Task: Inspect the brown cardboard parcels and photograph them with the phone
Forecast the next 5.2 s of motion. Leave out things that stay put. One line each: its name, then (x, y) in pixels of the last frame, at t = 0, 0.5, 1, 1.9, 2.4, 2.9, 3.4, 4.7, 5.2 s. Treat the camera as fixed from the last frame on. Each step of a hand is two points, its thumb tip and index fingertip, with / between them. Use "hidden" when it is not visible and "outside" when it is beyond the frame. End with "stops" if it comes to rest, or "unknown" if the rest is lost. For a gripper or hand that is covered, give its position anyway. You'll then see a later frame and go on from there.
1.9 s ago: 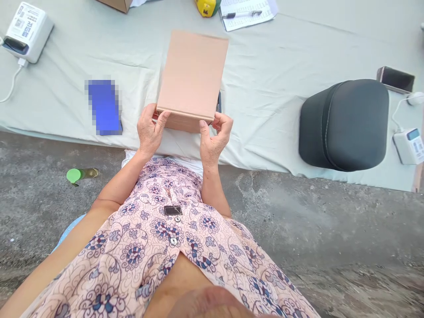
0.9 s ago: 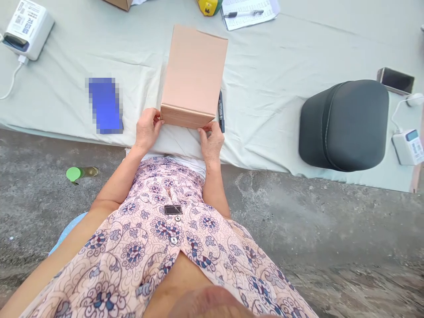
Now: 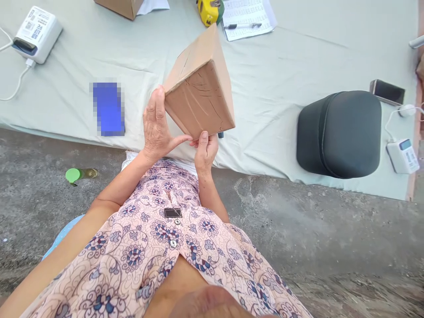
taped brown cardboard parcel with scribbled corner: (200, 87) (199, 80) (199, 89) (209, 99) (208, 92) (213, 99) (209, 101) (208, 92) (212, 85)
black marker pen: (221, 134) (221, 134) (221, 134) (221, 134) (221, 134) (221, 134) (221, 134) (221, 134) (235, 121)
left hand: (192, 138)/(171, 97) (176, 119)/(177, 107) (177, 122)/(182, 120) (179, 119)/(176, 112) (174, 122)/(167, 96) (176, 132)/(161, 95) (183, 109)/(189, 72) (183, 129)/(174, 76) (189, 126)/(173, 71)
right hand: (206, 131)/(197, 135) (197, 130)/(187, 138) (186, 143)/(188, 152) (240, 134)/(245, 115) (211, 132)/(213, 123) (253, 124)/(259, 87) (240, 128)/(237, 104) (243, 107)/(239, 89) (234, 123)/(234, 114)

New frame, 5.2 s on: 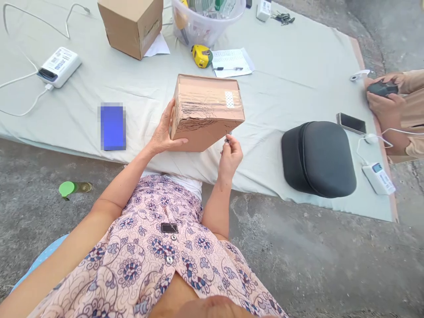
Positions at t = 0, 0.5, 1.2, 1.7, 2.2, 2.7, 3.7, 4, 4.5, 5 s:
taped brown cardboard parcel with scribbled corner: (205, 111) (206, 106) (204, 103) (203, 101) (211, 102) stops
black marker pen: (226, 141) (211, 155) (199, 152) (254, 148) (223, 140) stops
smartphone with blue screen: (113, 127) (113, 127) (113, 127) (113, 127) (113, 127) (123, 127) (184, 139) (183, 139) (161, 133) (136, 131)
left hand: (186, 144)/(173, 98) (185, 140)/(177, 93) (185, 139)/(177, 91) (183, 136)/(178, 93) (106, 124)/(101, 120) (110, 121)/(111, 122) (167, 146)/(166, 136) (166, 145)/(163, 136) (146, 138)/(141, 130) unknown
right hand: (226, 143)/(226, 135) (207, 163)/(209, 155) (203, 157)/(202, 152) (250, 149)/(253, 145) (208, 145)/(221, 137) (211, 143)/(222, 136) (181, 185)/(177, 160) (179, 178)/(178, 165) (179, 172)/(176, 157) (199, 154)/(197, 150)

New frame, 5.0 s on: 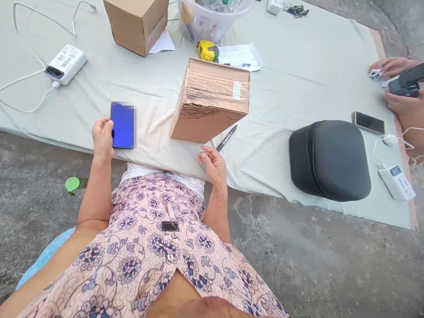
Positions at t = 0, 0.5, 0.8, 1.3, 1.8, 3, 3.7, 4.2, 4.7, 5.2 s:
taped brown cardboard parcel with scribbled corner: (211, 100) (211, 100) (212, 99) (196, 92) (197, 110) (199, 109) (196, 104) (205, 97) (201, 93) (201, 95)
smartphone with blue screen: (139, 129) (121, 127) stops
right hand: (202, 153)/(200, 149) (209, 146)/(218, 136) (204, 146)/(218, 132) (215, 146)/(221, 133) (213, 132)/(218, 121) (229, 128)/(224, 119) (223, 132)/(222, 124) (208, 117)/(202, 109) (217, 114)/(213, 111) (224, 120)/(218, 113)

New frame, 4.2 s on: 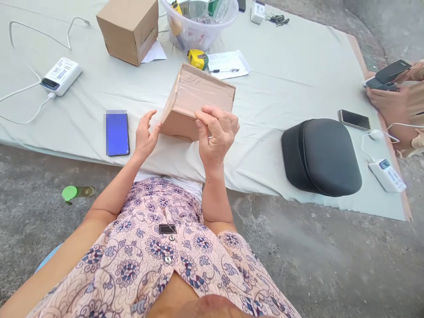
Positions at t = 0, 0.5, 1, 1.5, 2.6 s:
taped brown cardboard parcel with scribbled corner: (196, 102) (193, 99) (192, 101) (190, 96) (178, 85)
left hand: (161, 123)/(158, 111) (176, 110)/(178, 103) (171, 102)/(174, 99) (176, 106)/(174, 87) unknown
right hand: (201, 121)/(194, 114) (208, 118)/(205, 115) (215, 123)/(210, 116) (201, 126)/(199, 118) (199, 126)/(200, 122)

